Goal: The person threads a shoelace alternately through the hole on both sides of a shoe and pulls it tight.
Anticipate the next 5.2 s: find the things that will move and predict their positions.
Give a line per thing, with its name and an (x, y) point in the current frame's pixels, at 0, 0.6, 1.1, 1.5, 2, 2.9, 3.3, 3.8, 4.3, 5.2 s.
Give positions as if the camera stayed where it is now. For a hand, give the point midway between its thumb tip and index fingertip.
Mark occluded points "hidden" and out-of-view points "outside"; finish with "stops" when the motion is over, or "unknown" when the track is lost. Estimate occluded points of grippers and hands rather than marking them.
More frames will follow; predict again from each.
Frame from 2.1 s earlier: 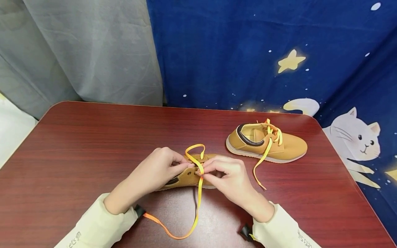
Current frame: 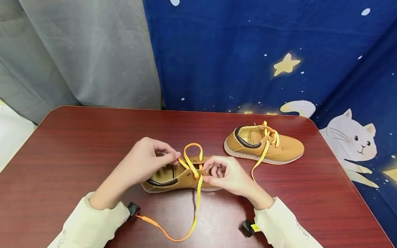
yellow-orange shoelace: (198, 174) (198, 175) (199, 174) (197, 173) (197, 173) (196, 173) (198, 170) (194, 165) (197, 169) (199, 169)
left hand: (175, 160) (154, 143) (135, 132) (118, 122) (109, 121) (138, 143) (141, 151) (143, 157) (147, 157) (178, 154)
right hand: (200, 177) (201, 178) (200, 178) (200, 178) (199, 178) (192, 182) (197, 167) (190, 122) (187, 132) (188, 138)

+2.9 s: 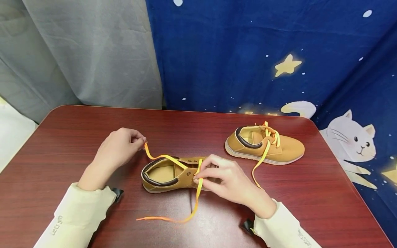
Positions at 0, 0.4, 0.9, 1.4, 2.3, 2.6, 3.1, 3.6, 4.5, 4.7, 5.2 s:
yellow-orange shoelace: (198, 172) (199, 169) (196, 165) (199, 169) stops
left hand: (140, 142) (142, 151) (145, 157) (149, 156) (180, 154) (187, 162) stops
right hand: (194, 181) (199, 167) (193, 122) (189, 132) (190, 138) (189, 135) (192, 131) (190, 136) (195, 136) (198, 135) (197, 138)

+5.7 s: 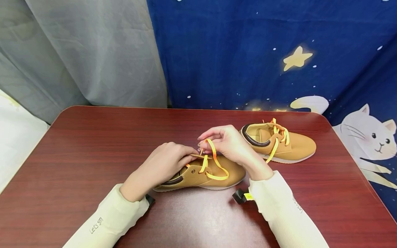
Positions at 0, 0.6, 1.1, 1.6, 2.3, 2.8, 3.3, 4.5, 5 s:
yellow-orange shoelace: (207, 166) (206, 166) (207, 167) (207, 167) (207, 166) (207, 165) (205, 165) (201, 165) (196, 165)
left hand: (193, 157) (187, 157) (191, 165) (198, 163) (189, 167) (181, 167) (168, 169) (128, 184) (119, 185)
right hand: (197, 143) (196, 148) (196, 151) (196, 151) (199, 151) (206, 162) (207, 160) (208, 166) (207, 161)

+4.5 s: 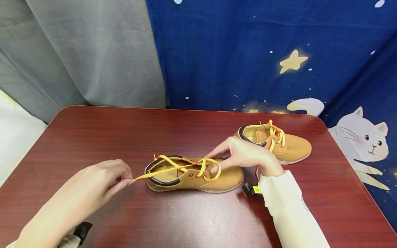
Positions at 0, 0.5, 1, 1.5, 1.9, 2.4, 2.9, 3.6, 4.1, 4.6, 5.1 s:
yellow-orange shoelace: (198, 165) (194, 165) (187, 166) (186, 166) (185, 167) (185, 168) (185, 169) (187, 168) (188, 157) (190, 158) (191, 161)
left hand: (126, 183) (117, 184) (100, 189) (93, 190) (94, 195) (117, 201) (132, 184) (170, 156) (186, 161) (187, 166) (183, 173)
right hand: (205, 167) (204, 162) (205, 164) (203, 164) (201, 165) (201, 164) (201, 163) (202, 164) (195, 171) (194, 175) (194, 174)

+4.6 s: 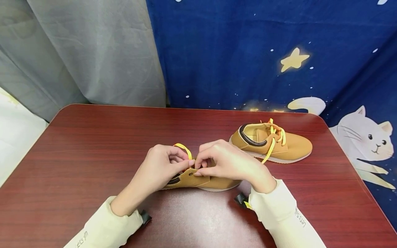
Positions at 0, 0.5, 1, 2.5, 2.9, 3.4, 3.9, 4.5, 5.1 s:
yellow-orange shoelace: (189, 157) (190, 159) (191, 161) (192, 167) (185, 170) (186, 172) stops
left hand: (186, 165) (182, 171) (185, 178) (184, 174) (155, 179) unknown
right hand: (193, 174) (193, 173) (194, 173) (193, 173) (193, 172) (193, 172) (194, 165) stops

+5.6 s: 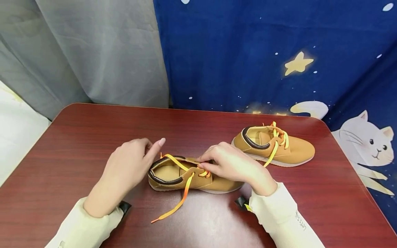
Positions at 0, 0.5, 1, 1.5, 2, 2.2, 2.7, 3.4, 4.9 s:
yellow-orange shoelace: (189, 177) (189, 176) (189, 174) (189, 173) (189, 169) (189, 169) (191, 175) stops
left hand: (155, 150) (158, 158) (169, 153) (162, 145) (146, 127) (142, 123) (176, 163) (181, 171) (188, 170)
right hand: (195, 167) (195, 167) (195, 167) (195, 167) (194, 167) (194, 166) (194, 163) (194, 164) (191, 160)

